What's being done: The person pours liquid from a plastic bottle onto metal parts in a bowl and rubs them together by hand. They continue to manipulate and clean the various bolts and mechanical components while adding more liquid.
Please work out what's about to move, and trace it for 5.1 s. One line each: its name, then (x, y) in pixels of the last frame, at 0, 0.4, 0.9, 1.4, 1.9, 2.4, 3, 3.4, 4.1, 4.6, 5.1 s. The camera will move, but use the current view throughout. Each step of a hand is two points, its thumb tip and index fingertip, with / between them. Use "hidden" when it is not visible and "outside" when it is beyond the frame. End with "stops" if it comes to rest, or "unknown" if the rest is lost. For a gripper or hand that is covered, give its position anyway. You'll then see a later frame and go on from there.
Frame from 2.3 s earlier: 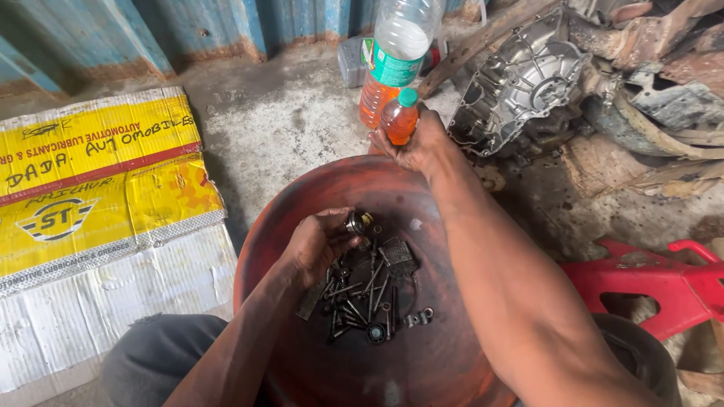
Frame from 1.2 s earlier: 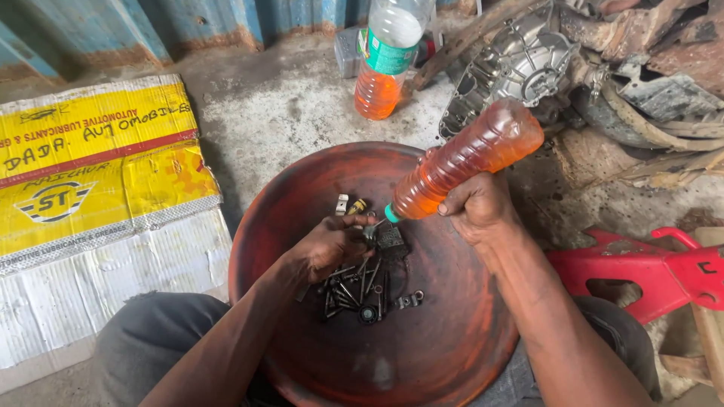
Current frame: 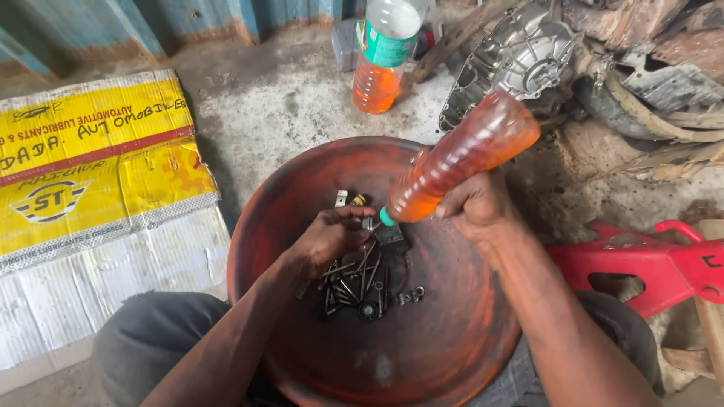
small plastic bottle of orange liquid with green cap: (464, 156) (466, 149) (469, 158) (478, 157) (474, 158) (484, 150) (482, 154) (487, 147) (488, 145) (486, 152) (478, 154)
left hand: (365, 233)/(373, 215) (355, 198)/(370, 224) (348, 208)/(369, 214) (345, 205)/(362, 207) (348, 207)/(364, 209) (372, 218)/(369, 245) (363, 246)/(365, 216) (351, 249)/(370, 214) (359, 206)/(370, 213) (347, 194)/(372, 211) (345, 188)/(369, 206)
right hand: (442, 197)/(431, 157) (444, 197)/(435, 148) (448, 199)/(436, 155) (455, 192)/(453, 151) (450, 208)/(444, 154) (453, 204)/(450, 152) (451, 198)/(453, 146) (453, 200)/(452, 149) (459, 192)/(465, 137) (455, 196)/(461, 141) (446, 194)/(457, 141)

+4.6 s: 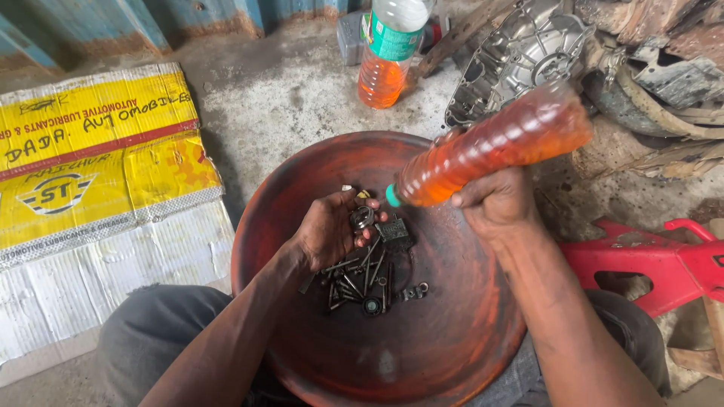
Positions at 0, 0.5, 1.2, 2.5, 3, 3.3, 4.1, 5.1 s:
small plastic bottle of orange liquid with green cap: (492, 147) (483, 148) (492, 148) (483, 148) (505, 138) (492, 135) (467, 145) (450, 152)
shiny metal ring sleeve: (363, 217) (364, 214) (344, 220) (363, 211) (371, 206) (364, 189) (356, 195) (153, 162)
left hand: (349, 189)/(374, 206) (346, 183)/(371, 202) (346, 202)/(355, 216) (372, 215)/(378, 207) (376, 203)/(382, 195) (370, 196)/(370, 178) (341, 212)/(344, 192) (83, 173)/(83, 168)
right hand: (459, 191)/(466, 135) (450, 189)/(462, 136) (462, 195)/(466, 135) (461, 179)/(455, 138) (483, 165)/(480, 128) (497, 147)/(485, 120) (479, 146)/(450, 134) (464, 148)/(437, 143)

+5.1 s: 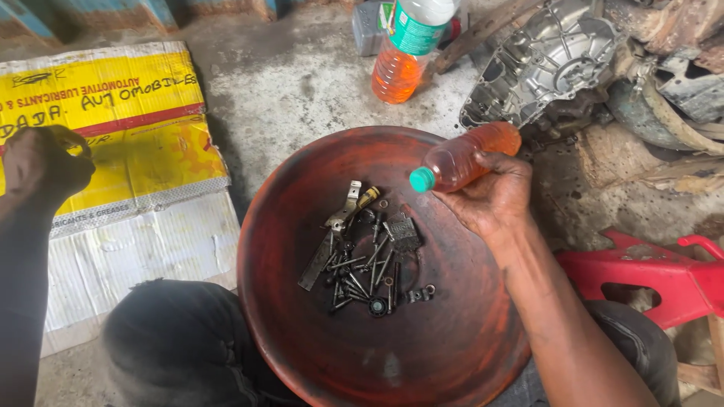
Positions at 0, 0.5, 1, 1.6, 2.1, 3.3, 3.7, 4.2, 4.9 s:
small plastic bottle of orange liquid with green cap: (467, 157) (463, 156) (454, 134) (432, 97) (436, 100) (502, 153) (507, 148) (509, 144) (501, 148)
shiny metal ring sleeve: (180, 161) (79, 141) stops
left hand: (82, 159)/(82, 154) (157, 125)/(149, 113) (370, 211)/(379, 201) (375, 235)/(377, 215) (377, 227)/(387, 211) (373, 205)/(373, 221) (373, 206)/(375, 219) (374, 201)/(378, 206) (370, 190)/(377, 211)
right hand: (483, 154)/(454, 146) (480, 152)/(451, 146) (482, 107)/(452, 116) (438, 86)/(416, 84) (452, 79)/(426, 86) (463, 202)/(468, 145) (467, 192)/(478, 137) (469, 190)/(474, 136) (458, 192)/(466, 144)

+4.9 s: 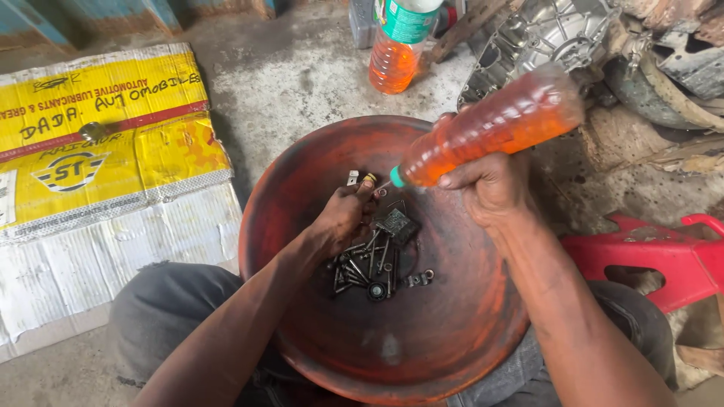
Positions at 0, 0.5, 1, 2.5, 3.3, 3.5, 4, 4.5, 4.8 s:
small plastic bottle of orange liquid with green cap: (491, 128) (484, 138) (491, 138) (509, 124) (506, 126) (498, 132) (505, 134) (515, 129) (508, 129)
small dark metal shaft with collar: (365, 213) (356, 210) (360, 203) (364, 216) (364, 209) (363, 196) (364, 193) (372, 203) (368, 197)
left hand: (369, 178)/(377, 199) (358, 185)/(367, 191) (353, 179)/(374, 183) (367, 210)/(368, 218) (370, 192)/(376, 197) (368, 201)/(376, 187) (374, 212)/(375, 175) (378, 204)/(384, 186) (369, 194)/(376, 196)
right hand: (451, 174)/(457, 126) (447, 184)/(451, 136) (448, 190)/(454, 133) (462, 184)/(466, 140) (457, 179)/(468, 121) (455, 178)/(467, 123) (460, 185)/(471, 122) (466, 181)/(480, 120) (465, 181)/(460, 148)

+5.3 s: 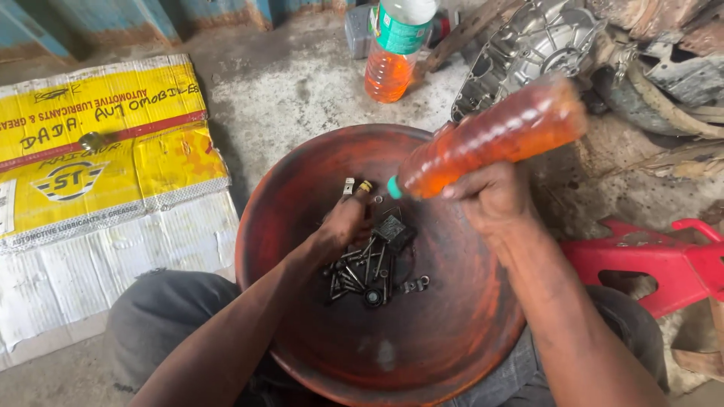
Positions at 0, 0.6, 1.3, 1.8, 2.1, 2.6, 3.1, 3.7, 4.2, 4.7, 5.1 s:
small plastic bottle of orange liquid with green cap: (489, 140) (509, 125) (506, 124) (493, 120) (490, 120) (475, 122) (470, 122) (459, 85) (427, 76) (429, 92) (429, 92)
small dark metal shaft with collar: (368, 188) (373, 173) hidden hidden hidden hidden (136, 121) (122, 121) stops
left hand: (366, 194)/(365, 215) (378, 179)/(385, 168) (380, 188)/(388, 152) (375, 176)/(368, 155) (316, 167)/(325, 142) (111, 131)/(123, 122) (139, 140)/(142, 130) (317, 148)/(320, 146) (332, 191)/(340, 178) (336, 205)/(355, 183) (361, 264)/(374, 249)
right hand: (455, 180)/(456, 133) (485, 141)/(489, 119) (509, 121)/(487, 113) (502, 117)/(482, 112) (501, 111)/(474, 117) (487, 113)/(468, 118) (483, 113)/(463, 119) (482, 53)/(450, 74) (447, 62)/(410, 86) (441, 135)/(436, 143) (406, 237)/(392, 207)

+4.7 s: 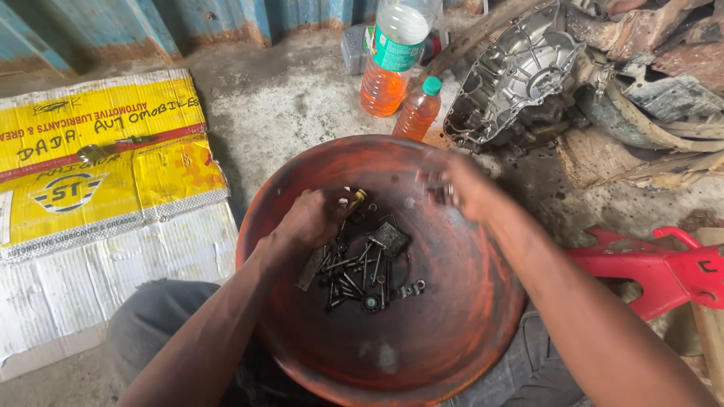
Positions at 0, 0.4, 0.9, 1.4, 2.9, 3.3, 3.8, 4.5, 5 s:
dark square scrubbing block: (389, 239) (386, 238) (372, 223) hidden (364, 228) (358, 226) (349, 240) (345, 233) (346, 228)
left hand: (336, 219)/(353, 198) (359, 275)/(371, 260) (367, 307)/(373, 294) (356, 260)/(353, 253) (348, 203)/(370, 201) (348, 211)/(373, 209) (336, 194)/(377, 205) (331, 185)/(378, 206) (330, 176)/(380, 204)
right hand: (431, 154)/(427, 161) (401, 249)/(386, 221) (371, 228)/(367, 217) (376, 225)/(365, 218) (362, 233)/(364, 216) (353, 224)/(362, 216) (353, 239)/(354, 227) (351, 236)/(355, 229) (355, 230)/(361, 219)

